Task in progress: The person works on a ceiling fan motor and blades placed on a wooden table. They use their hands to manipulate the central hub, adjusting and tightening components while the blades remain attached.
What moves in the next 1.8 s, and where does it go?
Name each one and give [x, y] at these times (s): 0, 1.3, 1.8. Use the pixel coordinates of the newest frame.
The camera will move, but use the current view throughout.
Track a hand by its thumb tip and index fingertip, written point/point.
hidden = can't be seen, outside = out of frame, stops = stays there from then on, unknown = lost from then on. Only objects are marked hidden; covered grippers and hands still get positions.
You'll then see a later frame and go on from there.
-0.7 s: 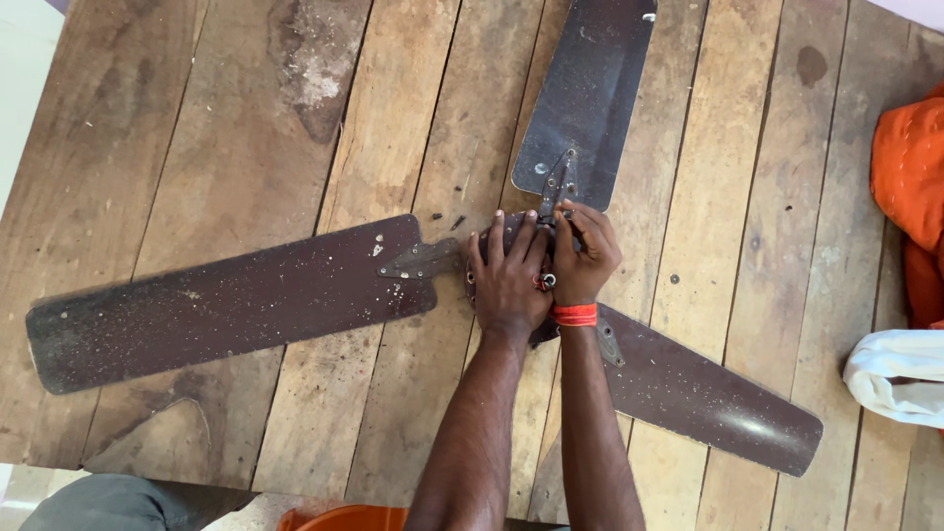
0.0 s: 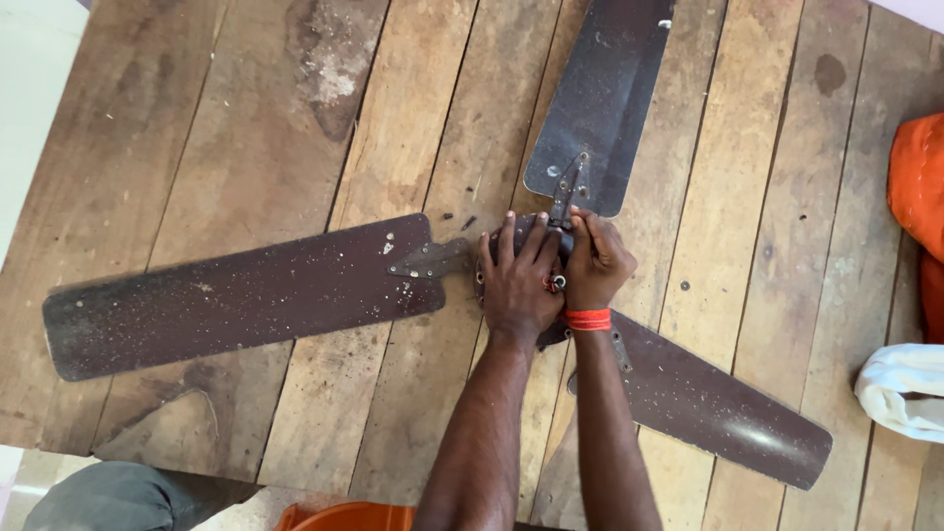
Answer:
dark blue-gray fan blade: [603, 93] [644, 85] [649, 86]
left hand: [556, 270]/[555, 231] [562, 289]/[567, 242] [575, 289]/[571, 244]
right hand: [579, 216]/[582, 211] [596, 223]/[599, 236] [592, 223]/[587, 234]

